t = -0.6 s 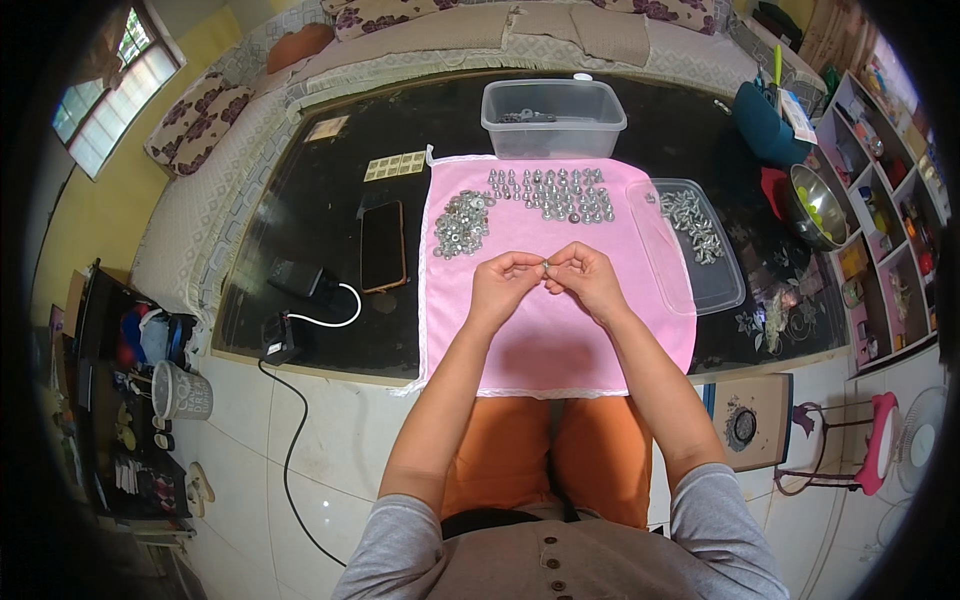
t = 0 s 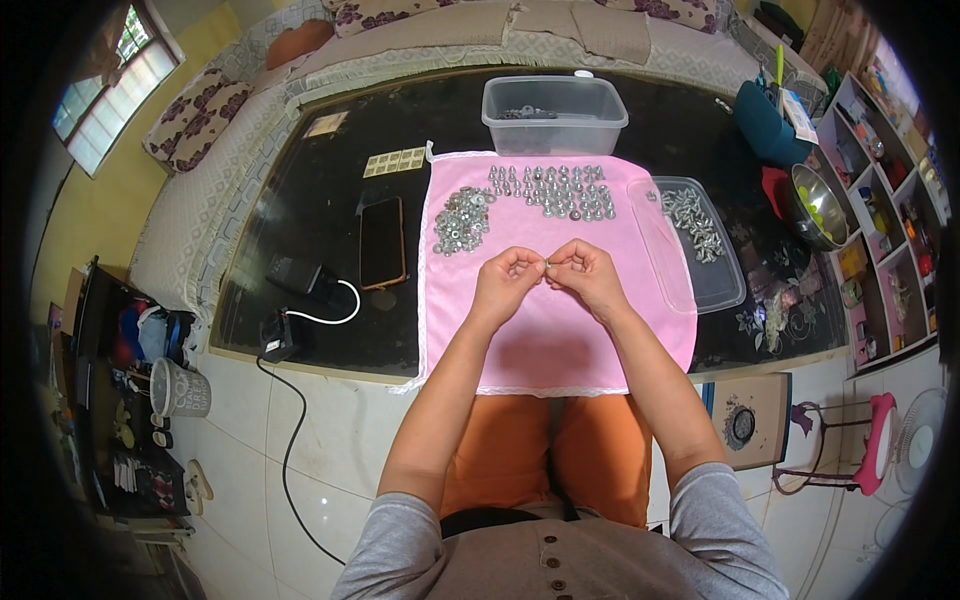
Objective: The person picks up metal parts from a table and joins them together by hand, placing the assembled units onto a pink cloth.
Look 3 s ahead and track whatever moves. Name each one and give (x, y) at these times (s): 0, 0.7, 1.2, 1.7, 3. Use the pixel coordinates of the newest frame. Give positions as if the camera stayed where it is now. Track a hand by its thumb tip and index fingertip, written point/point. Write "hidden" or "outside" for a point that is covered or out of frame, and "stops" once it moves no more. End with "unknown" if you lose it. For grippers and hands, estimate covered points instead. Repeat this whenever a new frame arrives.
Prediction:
left hand: (540, 265)/(540, 264) (465, 255)/(458, 244) (490, 251)/(489, 248) (535, 274)/(533, 259) (536, 270)/(536, 260)

